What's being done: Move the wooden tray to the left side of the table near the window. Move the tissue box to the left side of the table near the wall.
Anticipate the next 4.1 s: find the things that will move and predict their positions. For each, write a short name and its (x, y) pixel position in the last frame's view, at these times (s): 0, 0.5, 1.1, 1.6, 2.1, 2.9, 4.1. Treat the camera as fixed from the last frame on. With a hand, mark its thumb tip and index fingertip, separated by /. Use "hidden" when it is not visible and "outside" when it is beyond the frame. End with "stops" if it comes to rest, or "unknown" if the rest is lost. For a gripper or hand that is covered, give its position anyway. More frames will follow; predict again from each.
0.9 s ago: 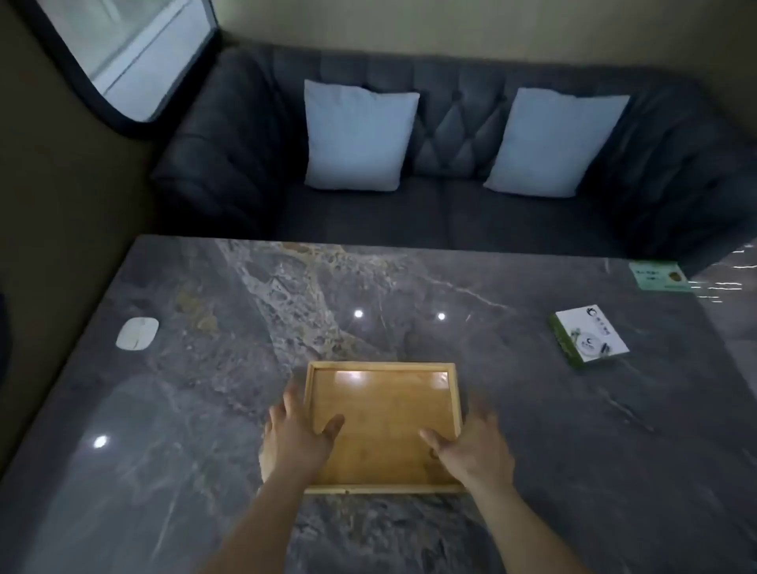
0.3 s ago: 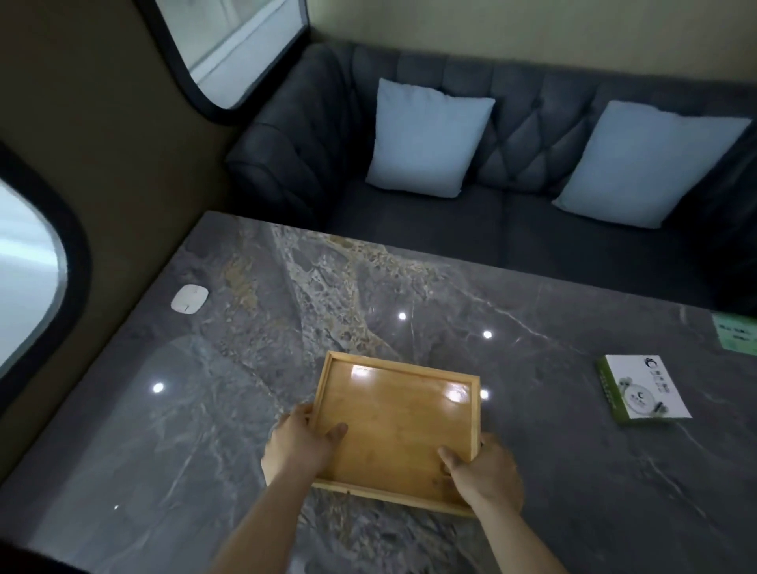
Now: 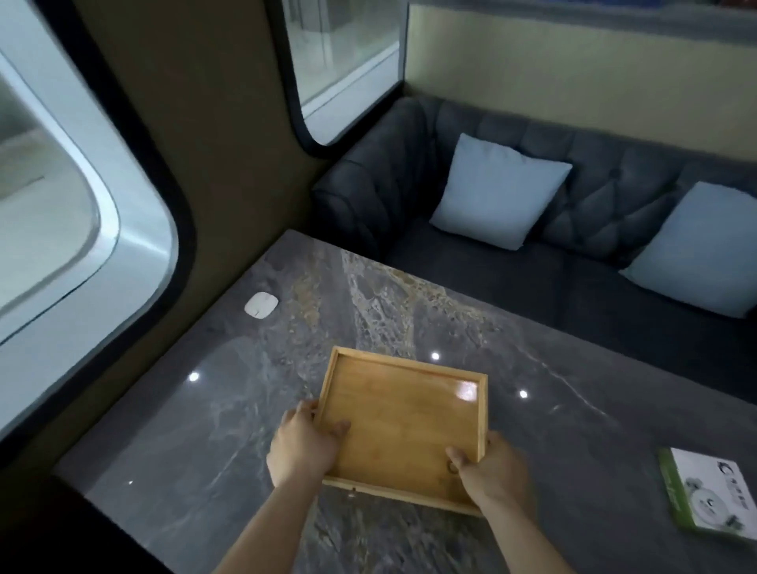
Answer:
wooden tray: (402, 426) (273, 366) (225, 346) (229, 346) (231, 340) (223, 338) hidden
white and green tissue box: (713, 494) hidden hidden hidden hidden hidden (734, 495)
left hand: (347, 415)/(319, 402) (232, 385)/(189, 389) (205, 368)/(166, 394) (210, 366)/(174, 390) (256, 370)/(226, 344) (246, 370)/(216, 334) (685, 447)/(654, 394)
right hand: (448, 446)/(473, 447) (310, 360)/(339, 340) (253, 314)/(270, 282) (248, 322)/(264, 283) (270, 353)/(257, 319) (257, 354)/(257, 318) (752, 519)/outside

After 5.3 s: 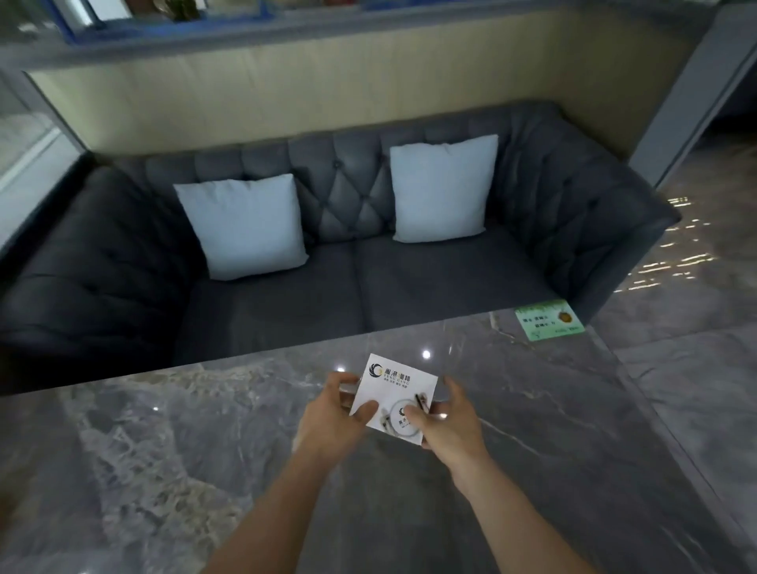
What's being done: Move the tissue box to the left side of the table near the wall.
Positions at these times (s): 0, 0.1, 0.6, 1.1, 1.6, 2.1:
white and green tissue box: (394, 399) (365, 398) (100, 455) outside outside outside
left hand: (371, 406)/(360, 386) (342, 405)/(326, 386) (77, 485)/(59, 452) outside outside outside
right hand: (403, 413)/(426, 381) (375, 411)/(403, 385) (117, 472)/(131, 439) outside outside outside

